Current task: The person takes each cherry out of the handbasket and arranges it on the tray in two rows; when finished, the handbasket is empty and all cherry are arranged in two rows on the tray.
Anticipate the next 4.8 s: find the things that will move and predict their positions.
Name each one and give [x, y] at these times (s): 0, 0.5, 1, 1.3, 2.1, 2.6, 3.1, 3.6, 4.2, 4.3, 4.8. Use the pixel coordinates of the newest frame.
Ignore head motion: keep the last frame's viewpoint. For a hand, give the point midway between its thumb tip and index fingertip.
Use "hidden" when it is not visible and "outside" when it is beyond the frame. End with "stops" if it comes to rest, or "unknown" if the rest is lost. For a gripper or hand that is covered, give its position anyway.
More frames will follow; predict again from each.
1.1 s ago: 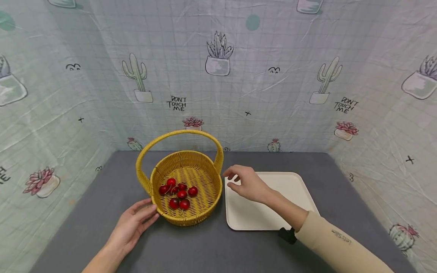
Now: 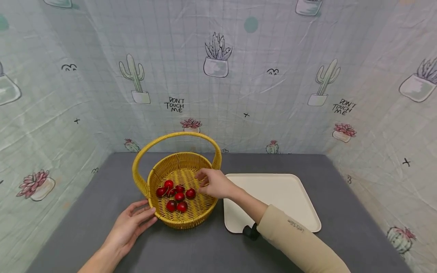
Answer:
red cherry: [190, 193] [190, 193] [190, 193] [190, 193] [189, 194] [193, 194] [205, 190] [224, 186] [238, 188] [240, 188] [242, 188]
right hand: [194, 186] [190, 190] [188, 194] [187, 195] [185, 194] [189, 195] [201, 194] [221, 190] [235, 190] [237, 190] [240, 189]

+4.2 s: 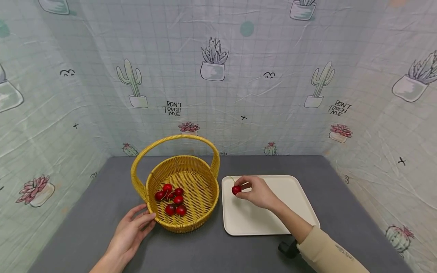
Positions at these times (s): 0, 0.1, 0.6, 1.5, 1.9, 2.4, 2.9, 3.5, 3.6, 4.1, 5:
right hand: [234, 192] [236, 191] [238, 190] [237, 190] [238, 186] [223, 186] [204, 189] [188, 199] [186, 201] [179, 207] [178, 211]

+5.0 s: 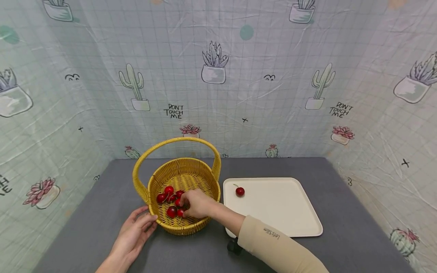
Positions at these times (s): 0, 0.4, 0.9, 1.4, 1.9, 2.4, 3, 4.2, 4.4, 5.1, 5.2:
red cherry: [181, 213] [181, 213] [183, 206] [197, 197] [209, 193] [223, 189] [241, 187] [257, 189] stops
right hand: [180, 213] [181, 213] [182, 205] [195, 197] [208, 193] [220, 191] [239, 188] [255, 189] stops

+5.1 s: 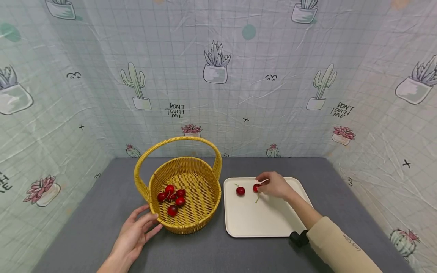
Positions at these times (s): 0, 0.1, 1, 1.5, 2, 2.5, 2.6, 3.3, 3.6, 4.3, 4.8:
red cherry: [180, 201] [180, 201] [180, 201] [180, 201] [180, 201] [180, 201] [180, 201] [180, 201] [180, 201] [183, 202] [190, 199]
right hand: [256, 186] [256, 186] [254, 186] [241, 183] [219, 189] [202, 199] [199, 202] [186, 201] [181, 202] [180, 205] [186, 202]

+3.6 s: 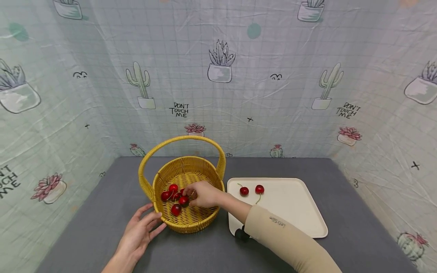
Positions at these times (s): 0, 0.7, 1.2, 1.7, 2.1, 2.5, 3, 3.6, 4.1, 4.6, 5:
red cherry: [184, 201] [187, 202] [193, 199] [206, 193] [217, 187] [233, 185] [253, 183] [273, 185] [276, 188] stops
right hand: [184, 201] [183, 204] [190, 201] [202, 195] [214, 190] [230, 188] [250, 186] [270, 187] [274, 191] stops

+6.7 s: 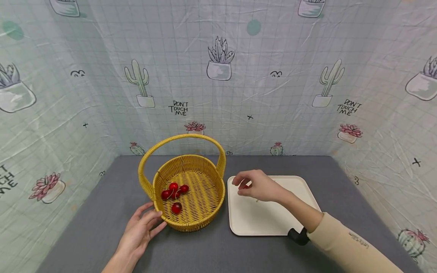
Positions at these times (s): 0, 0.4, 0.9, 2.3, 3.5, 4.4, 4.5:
red cherry: [177, 208] [177, 208] [177, 208] [177, 208] [176, 208] [180, 199] [180, 198]
right hand: [234, 191] [219, 193] [208, 193] [180, 202] [175, 209] [178, 200] [179, 199]

